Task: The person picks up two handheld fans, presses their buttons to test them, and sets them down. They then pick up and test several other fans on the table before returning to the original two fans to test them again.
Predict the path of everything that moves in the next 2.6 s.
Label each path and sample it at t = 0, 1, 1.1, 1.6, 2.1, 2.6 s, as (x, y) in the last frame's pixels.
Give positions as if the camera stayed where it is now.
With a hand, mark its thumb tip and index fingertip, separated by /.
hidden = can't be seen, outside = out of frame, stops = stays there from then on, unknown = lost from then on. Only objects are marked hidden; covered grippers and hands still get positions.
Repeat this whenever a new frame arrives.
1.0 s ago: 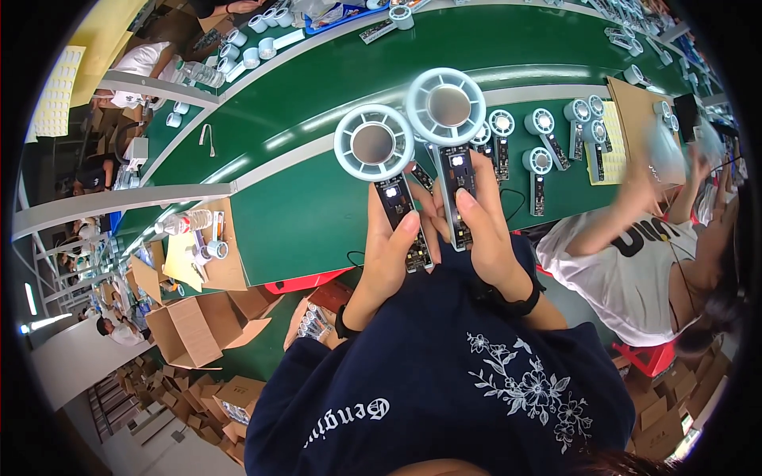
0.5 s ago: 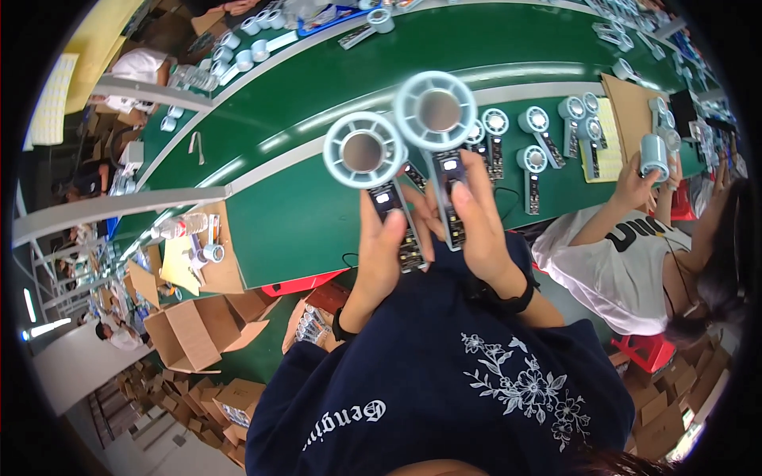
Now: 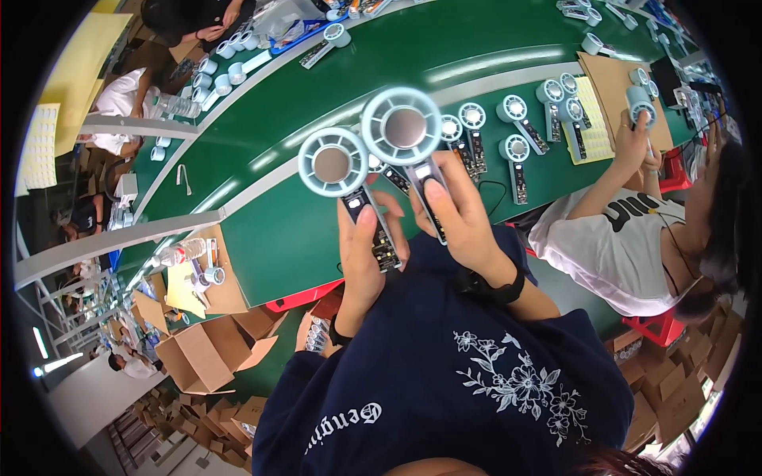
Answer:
light blue handheld fan with exposed circuit board: (349, 193) (348, 190) (347, 189) (320, 178) (356, 179) (370, 183)
light blue handheld fan with exposed circuit board: (417, 161) (420, 161) (418, 160) (461, 141) (498, 129) (507, 143)
left hand: (360, 206)/(369, 174) (358, 204)/(365, 173) (358, 203)/(363, 173) (322, 184)/(341, 172) (357, 178)/(368, 182) (310, 166)/(314, 174)
right hand: (430, 183)/(413, 173) (424, 181)/(408, 170) (423, 179)/(407, 170) (471, 156)/(464, 157) (485, 144)/(493, 144) (508, 208)/(523, 196)

